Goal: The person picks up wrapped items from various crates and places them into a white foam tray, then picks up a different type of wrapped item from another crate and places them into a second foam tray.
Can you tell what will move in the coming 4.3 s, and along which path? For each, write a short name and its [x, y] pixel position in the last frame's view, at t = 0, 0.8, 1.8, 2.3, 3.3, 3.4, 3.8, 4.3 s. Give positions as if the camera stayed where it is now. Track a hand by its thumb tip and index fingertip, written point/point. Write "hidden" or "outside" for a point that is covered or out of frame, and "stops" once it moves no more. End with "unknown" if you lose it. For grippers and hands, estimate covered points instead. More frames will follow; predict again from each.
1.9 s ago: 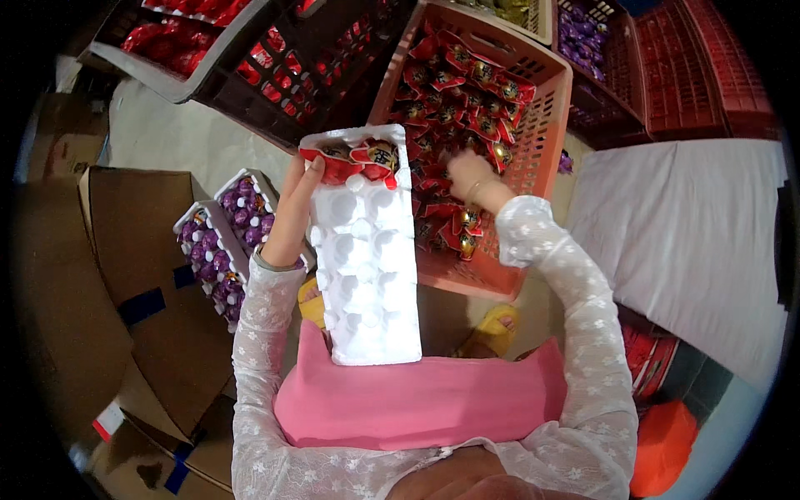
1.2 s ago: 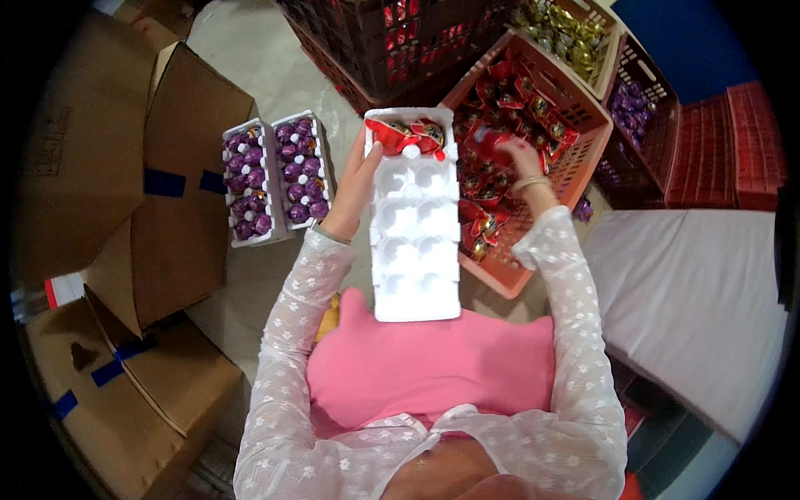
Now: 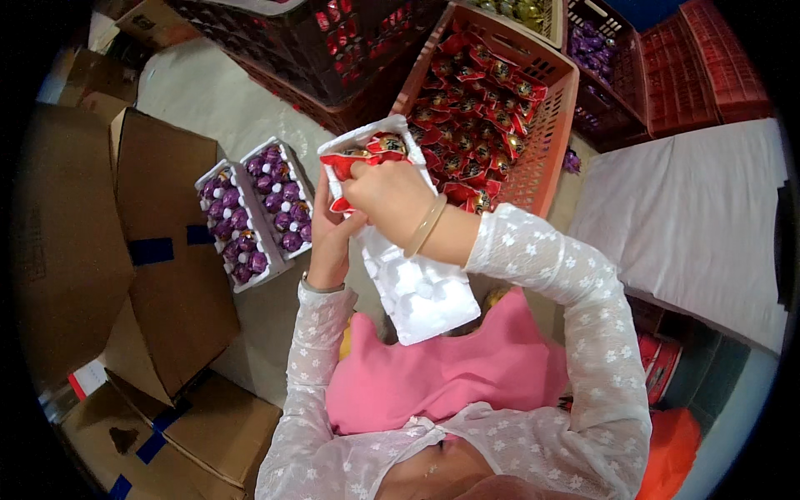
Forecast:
white foam tray: [402, 244] [393, 229] [395, 230] [393, 229] [394, 227] stops
red wrapped egg: hidden hidden [410, 182] [396, 192] [406, 185] [408, 184] [408, 181] [409, 176]
red wrapped egg: hidden hidden hidden hidden hidden hidden [448, 150] [375, 232]
left hand: [371, 210]/[330, 168] [365, 202]/[332, 157] [367, 202]/[332, 153] [366, 203]/[334, 155] [381, 225]/[330, 182] [385, 225]/[336, 179] [372, 216]/[334, 176] [390, 241]/[341, 199]
right hand: [364, 204]/[363, 195] [428, 119]/[423, 100] [428, 188]/[414, 161] [407, 188]/[403, 185] [469, 86]/[456, 60] [477, 88]/[465, 66] [471, 144]/[453, 112] [389, 246]/[375, 223]

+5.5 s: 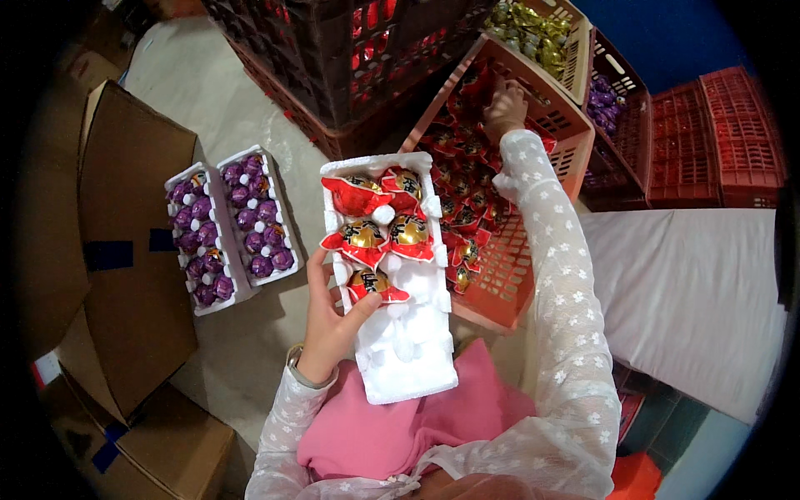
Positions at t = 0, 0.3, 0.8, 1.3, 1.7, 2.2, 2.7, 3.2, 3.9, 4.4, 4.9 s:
white foam tray: [391, 278] [391, 278] [396, 279] [395, 278] [393, 278] [389, 275] [396, 271] [404, 260] [406, 253] [392, 255] [407, 256]
red wrapped egg: [359, 240] [362, 241] [363, 237] [363, 235] [357, 235] [353, 234] [363, 230] [375, 211] [372, 209] [362, 210] [371, 207]
red wrapped egg: [410, 235] [410, 235] [414, 231] [413, 228] [411, 230] [407, 230] [415, 228] [424, 211] [423, 206] [416, 206] [425, 204]
red wrapped egg: [372, 286] [373, 286] [378, 283] [377, 280] [372, 282] [368, 282] [375, 279] [385, 260] [384, 253] [375, 257] [383, 256]
red wrapped egg: hidden [506, 86] [436, 279] [420, 281] [413, 279] [414, 278] [421, 275] [426, 256] [430, 250] [422, 255] [430, 253]
red wrapped egg: hidden hidden hidden hidden hidden hidden [514, 117] [438, 321] hidden hidden [394, 302]
left hand: [378, 295]/[328, 242] [383, 295]/[332, 240] [383, 291]/[336, 235] [383, 292]/[335, 237] [377, 291]/[333, 238] [358, 318]/[331, 270] [368, 314]/[337, 263] [369, 292]/[343, 244] [391, 311]/[353, 252] [378, 315]/[349, 261] [386, 310]/[356, 253]
right hand: [488, 107]/[499, 84] [505, 85]/[517, 83] [448, 306]/[441, 262] [437, 281]/[433, 268] [431, 301]/[424, 273] [500, 148]/[505, 121] [519, 120]/[529, 104] [458, 344]/[430, 279] [394, 315]/[388, 298] [387, 314]/[380, 306] [499, 146]/[503, 138]

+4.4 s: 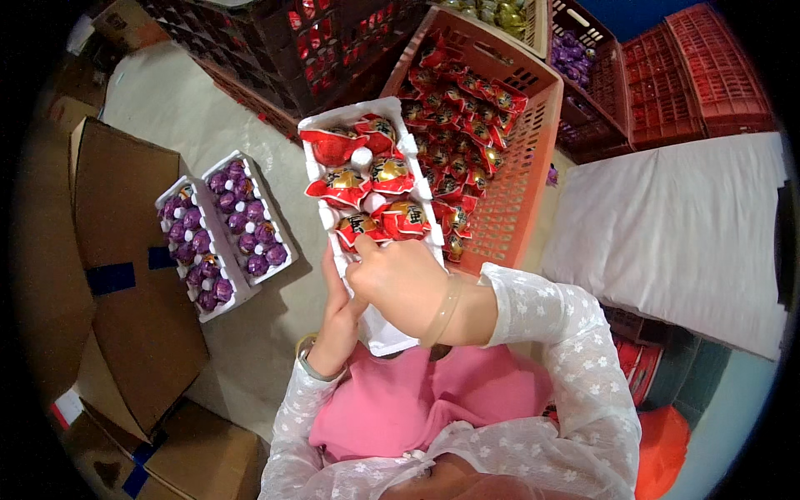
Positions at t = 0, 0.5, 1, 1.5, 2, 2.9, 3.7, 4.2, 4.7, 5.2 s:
white foam tray: [376, 225] [390, 223] [386, 225] [388, 226] [389, 226] [386, 225] [386, 223] [392, 216] stops
red wrapped egg: [340, 186] [348, 181] [345, 183] [344, 182] [349, 181] [348, 184] [343, 178] [348, 173] [351, 161] [346, 165]
red wrapped egg: [391, 174] [399, 169] [395, 171] [395, 170] [399, 169] [398, 173] [393, 169] [399, 163] stops
red wrapped egg: [360, 230] [367, 227] [367, 227] [367, 227] [370, 227] [369, 229] [365, 222] [370, 216] [372, 206] [366, 210]
red wrapped egg: [405, 220] [413, 216] [409, 215] [409, 215] [412, 216] [412, 218] [409, 212] [411, 205] stops
red wrapped egg: hidden [385, 271] [384, 270] [383, 270] [381, 270] [380, 272] [378, 267] [383, 261] [384, 250] [376, 253]
red wrapped egg: hidden hidden [488, 110] [492, 150] [423, 265] [417, 259] [423, 253] [427, 247] [429, 236] [424, 243]
red wrapped egg: hidden hidden hidden hidden hidden hidden [464, 148] [476, 197] [394, 307] [380, 305]
left hand: [370, 286]/[336, 239] [377, 278]/[342, 230] [376, 277]/[340, 229] [393, 272]/[337, 224] [393, 272]/[342, 222] [393, 275]/[343, 227] [372, 314]/[352, 280] [361, 294]/[364, 271] [356, 286]/[372, 265] [360, 292]/[365, 262]
right hand: [379, 283]/[371, 276] [467, 108]/[470, 101] [485, 137]/[482, 108] [530, 148]/[493, 134] [437, 274]/[428, 249] [434, 271]/[424, 257] [454, 155]/[473, 148] [508, 205]/[494, 173] [403, 324]/[397, 285] [410, 317]/[396, 306]

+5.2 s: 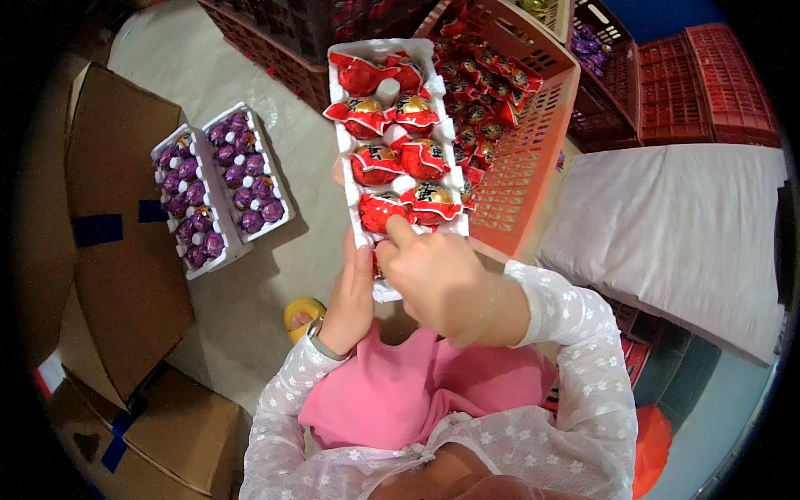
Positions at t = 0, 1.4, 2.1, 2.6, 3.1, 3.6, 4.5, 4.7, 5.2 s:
white foam tray: [400, 169] [399, 169] [404, 169] [407, 170] [392, 181] [252, 174] [244, 167] [238, 170] [238, 170]
red wrapped egg: [359, 116] [358, 117] [365, 117] [369, 116] [354, 133] [220, 145] hidden hidden hidden
red wrapped egg: [414, 114] [412, 114] [420, 114] [423, 115] [408, 127] [255, 129] hidden hidden hidden
red wrapped egg: [375, 164] [375, 165] [381, 164] [385, 163] [370, 181] [234, 175] hidden hidden hidden
red wrapped egg: [422, 157] [422, 159] [429, 159] [431, 159] [417, 178] [263, 163] hidden hidden hidden
red wrapped egg: [381, 210] [386, 214] [392, 212] [393, 211] [379, 230] [245, 210] hidden hidden hidden
red wrapped egg: [432, 204] [433, 203] [440, 204] [441, 204] [430, 227] [276, 199] hidden hidden hidden
red wrapped egg: [382, 262] [394, 259] [399, 257] [400, 256] [387, 278] [258, 247] hidden hidden hidden
red wrapped egg: hidden [511, 110] [452, 249] [442, 252] [430, 278] [287, 238] hidden hidden hidden
left hand: [361, 248]/[367, 219] [399, 259]/[372, 216] [406, 258]/[377, 211] [405, 258]/[375, 209] [390, 270]/[344, 202] [248, 241]/[234, 202] [283, 238]/[249, 194] [273, 219]/[250, 188] [340, 187]/[355, 156]
right hand: [413, 278]/[400, 264] [551, 108]/[522, 91] [461, 267]/[464, 238] [442, 264]/[441, 232] [440, 179]/[407, 165] [260, 154]/[281, 135] [556, 219]/[513, 136] unknown

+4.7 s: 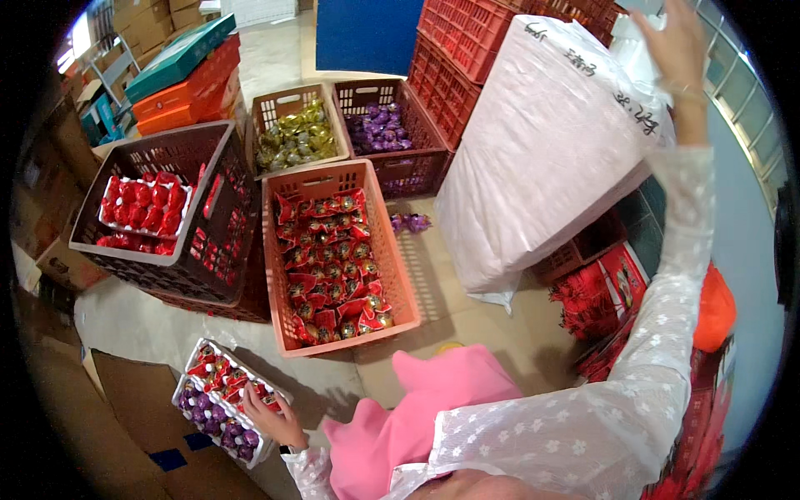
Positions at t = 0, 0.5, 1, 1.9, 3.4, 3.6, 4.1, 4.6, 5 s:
white foam tray: [640, 44] [626, 41] [290, 309] [290, 333] [307, 348] [316, 346] stops
red wrapped egg: hidden hidden hidden hidden hidden [320, 261] [268, 310] [266, 321] [265, 319]
left hand: [273, 396]/[247, 385] [284, 349]/[278, 330] [266, 339]/[279, 318] [290, 359]/[268, 349] [323, 368]/[287, 364] [330, 364]/[287, 356] [331, 365]/[278, 352] stops
right hand: [626, 13]/outside [598, 50]/[627, 34] [348, 385]/[336, 367] [590, 170]/[646, 165] [303, 292]/[290, 278] [318, 246]/[314, 246] [277, 309]/[265, 291] [273, 314]/[261, 314] [269, 323]/[257, 316]

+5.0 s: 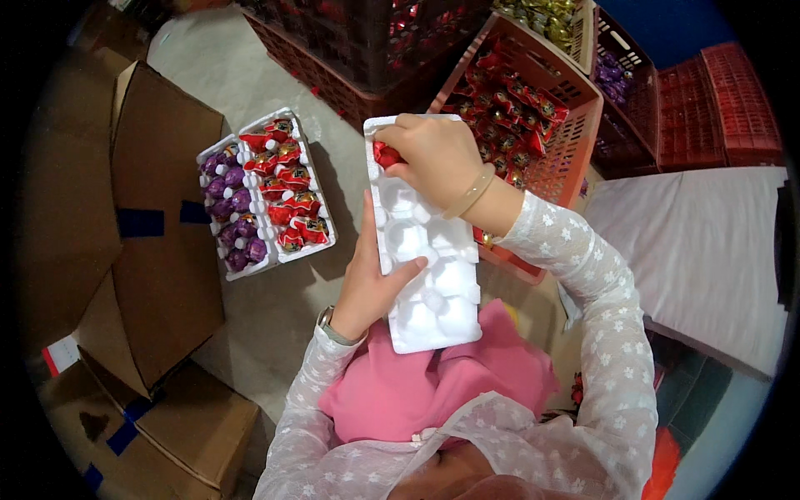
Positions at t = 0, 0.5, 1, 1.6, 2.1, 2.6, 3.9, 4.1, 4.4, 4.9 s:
white foam tray: [425, 234] [379, 234] [386, 237] [398, 235] [403, 231] [402, 237] [403, 230] [404, 231] [406, 233] [414, 229]
red wrapped egg: [390, 152] [342, 158] [351, 158] [367, 154] [377, 151] [375, 152] [374, 148] [375, 149] [374, 147] [373, 142]
red wrapped egg: hidden [426, 168] [483, 126] [407, 137] [430, 134] [407, 153] [419, 144] [420, 145] [405, 135] hidden
red wrapped egg: hidden hidden hidden hidden hidden hidden [462, 157] [508, 137] [380, 198] [379, 189]
left hand: [420, 261]/[368, 195] [375, 270]/[330, 216] [385, 270]/[337, 209] [398, 267]/[350, 200] [400, 265]/[353, 199] [400, 265]/[352, 198] [397, 263]/[353, 200] [402, 262]/[356, 198] [404, 262]/[367, 202] [412, 258]/[358, 190]
right hand: [392, 160]/[383, 142] [434, 171]/[427, 150] [492, 107]/[477, 106] [427, 145]/[421, 105] [443, 140]/[439, 107] [419, 151]/[414, 140] [468, 160]/[463, 148] [532, 133]/[508, 115] [393, 207]/[392, 164] [398, 193]/[385, 171]

